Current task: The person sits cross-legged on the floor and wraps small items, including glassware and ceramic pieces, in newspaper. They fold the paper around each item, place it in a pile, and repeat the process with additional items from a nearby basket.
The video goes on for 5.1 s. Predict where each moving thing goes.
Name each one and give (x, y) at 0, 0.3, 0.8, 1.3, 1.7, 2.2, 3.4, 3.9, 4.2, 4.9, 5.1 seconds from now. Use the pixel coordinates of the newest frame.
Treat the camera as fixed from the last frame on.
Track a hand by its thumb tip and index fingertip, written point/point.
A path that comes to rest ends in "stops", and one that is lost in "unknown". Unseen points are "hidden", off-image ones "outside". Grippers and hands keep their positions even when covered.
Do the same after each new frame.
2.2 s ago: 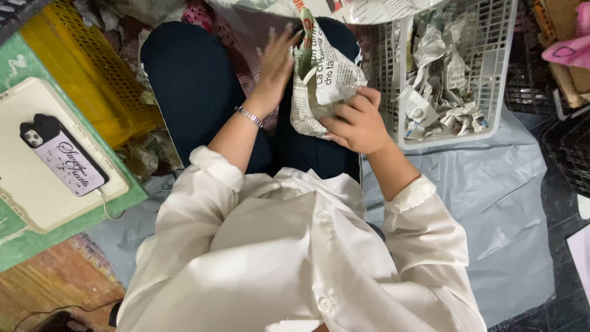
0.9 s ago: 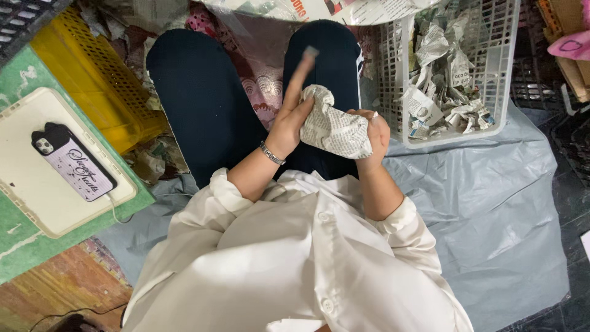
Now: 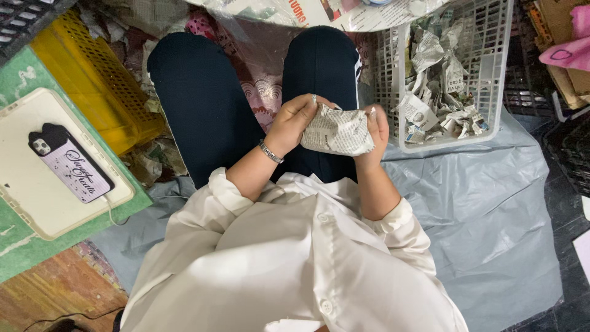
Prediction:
newspaper-wrapped bowl: (337, 131) (336, 129) (333, 131) (333, 126) (336, 139) (333, 138) (263, 19) outside outside outside outside
left hand: (316, 102)/(330, 107) (310, 100)/(318, 111) (312, 98)/(316, 115) (311, 96)/(323, 97) (323, 109)/(324, 124) (320, 107)/(322, 127) (166, 2)/outside outside outside outside outside
right hand: (373, 114)/(363, 115) (373, 112)/(361, 115) (369, 118)/(356, 111) (371, 112)/(359, 108) (370, 122)/(354, 122) (366, 121)/(350, 125) outside outside outside outside outside

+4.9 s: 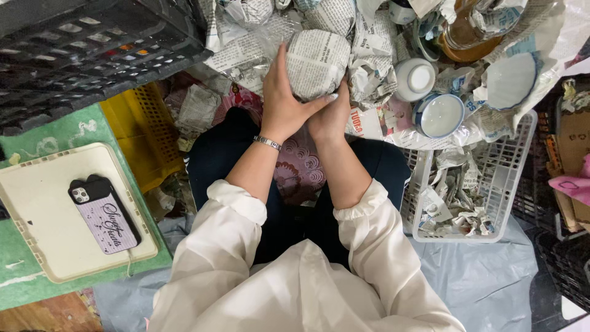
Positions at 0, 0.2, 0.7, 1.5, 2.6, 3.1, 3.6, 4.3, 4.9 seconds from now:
newspaper-wrapped bowl: (317, 64) (319, 61) (319, 62) (328, 41) stops
left hand: (329, 98)/(281, 44) (326, 92)/(285, 39) (322, 96)/(290, 41) outside outside outside outside outside outside
right hand: (342, 77)/(328, 58) (342, 79)/(324, 62) (332, 123)/(328, 105) (396, 26)/outside outside unknown

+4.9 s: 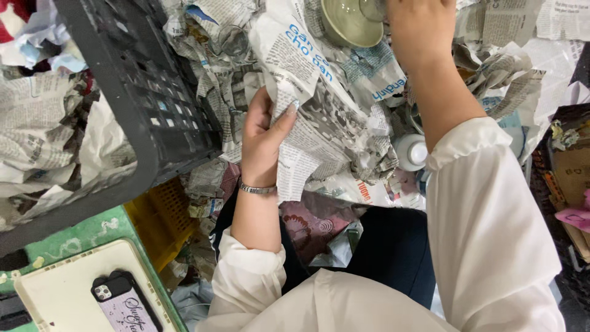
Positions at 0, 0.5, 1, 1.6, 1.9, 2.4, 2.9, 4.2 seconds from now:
newspaper sheet with blue headline: (309, 97) (312, 117) (393, 261) (388, 278) (404, 283) (389, 266) (384, 262) (403, 267)
clear drinking glass: hidden (490, 49) outside (433, 312) (402, 309) (402, 307) (408, 308) (418, 305)
left hand: (294, 111)/(286, 81) (299, 134)/(298, 106) (397, 268)/(407, 254) (409, 260)/(418, 254) (436, 272)/(452, 270) (390, 275)/(389, 251) (381, 319)/(403, 282) (389, 287)/(388, 258)
right hand: (408, 12)/(402, 6) (495, 56)/(508, 52) outside (470, 318)/(465, 310) (437, 325)/(428, 313) (436, 320)/(424, 310) (438, 309)/(429, 301) (447, 317)/(442, 312)

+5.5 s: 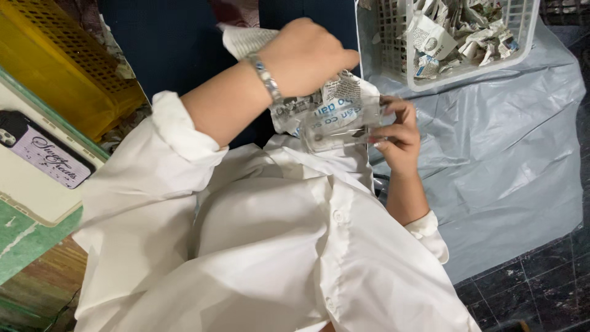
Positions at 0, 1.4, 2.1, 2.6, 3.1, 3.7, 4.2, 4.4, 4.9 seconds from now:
newspaper sheet with blue headline: (323, 97) (318, 84) (315, 75) (320, 75) (319, 75) (333, 79) (328, 107) (330, 98) (341, 68)
clear drinking glass: (343, 126) (345, 124) (345, 128) (344, 136) (341, 125) (331, 132) (338, 118) (340, 113) (346, 101)
left hand: (336, 77)/(336, 70) (331, 145)/(343, 104) (327, 152)/(344, 121) (325, 153)/(335, 124) (333, 138)/(348, 91) (326, 152)/(334, 107) (323, 117)/(329, 95) (322, 111)/(326, 91) (338, 94)/(339, 68)
right hand: (371, 146)/(371, 135) (367, 102)/(379, 66) (321, 95)/(296, 15) (317, 37)/(313, 1) (352, 106)/(364, 19) (376, 41)/(378, 37) (378, 173)/(398, 167) (346, 178)/(346, 172) (341, 131)/(341, 122)

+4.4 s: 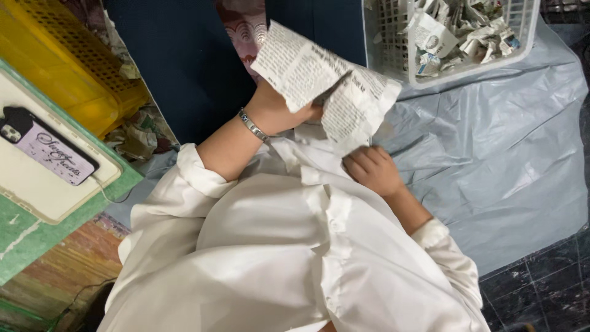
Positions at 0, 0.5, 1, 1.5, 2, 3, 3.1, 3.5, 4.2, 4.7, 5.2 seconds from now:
newspaper sheet with blue headline: (332, 88) (342, 56) (338, 51) (336, 73) (347, 76) (344, 52) (340, 59) (352, 64) (344, 44) (300, 43) (341, 76)
clear drinking glass: (343, 100) (348, 89) (338, 61) (340, 92) (347, 84) (345, 57) (341, 63) (352, 64) (343, 49) (295, 45) (341, 78)
left hand: (324, 100)/(328, 80) (340, 82)/(341, 55) (329, 41)/(334, 2) (335, 123)/(330, 76) (335, 104)/(328, 75) (337, 73)/(332, 35) (338, 75)/(329, 40) (334, 92)/(345, 37) (342, 97)/(303, 15) (324, 78)/(308, 18) (348, 99)/(341, 40)
right hand: (348, 169)/(349, 163) (343, 121)/(343, 111) (336, 88)/(341, 38) (339, 120)/(338, 81) (351, 108)/(372, 58) (343, 98)/(368, 49) (344, 92)/(361, 42) (349, 93)/(358, 30) (354, 88)/(380, 44) (311, 80)/(335, 26) (351, 122)/(369, 29)

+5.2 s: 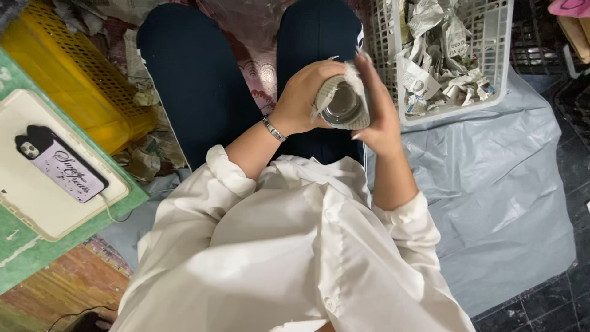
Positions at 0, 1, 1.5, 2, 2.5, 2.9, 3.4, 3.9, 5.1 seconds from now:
newspaper sheet with blue headline: (342, 100) (327, 98) (341, 93) (356, 93) (354, 106) (353, 101) (351, 106) (339, 112) outside
clear drinking glass: (342, 101) (327, 98) (341, 93) (365, 93) (358, 106) (357, 104) (353, 108) (343, 112) outside
left hand: (347, 120)/(342, 70) (337, 117)/(341, 65) (329, 74)/(341, 60) (331, 138)/(303, 65) (343, 127)/(341, 90) (349, 127)/(334, 109) (349, 146)/(332, 128) (342, 152)/(324, 80) outside
right hand: (351, 139)/(366, 62) (322, 95)/(316, 84) (322, 112)/(322, 89) (407, 81)/(403, 74) (393, 90)/(382, 86) (388, 89)/(376, 85) (382, 92)/(372, 90) (376, 91)/(365, 89) outside

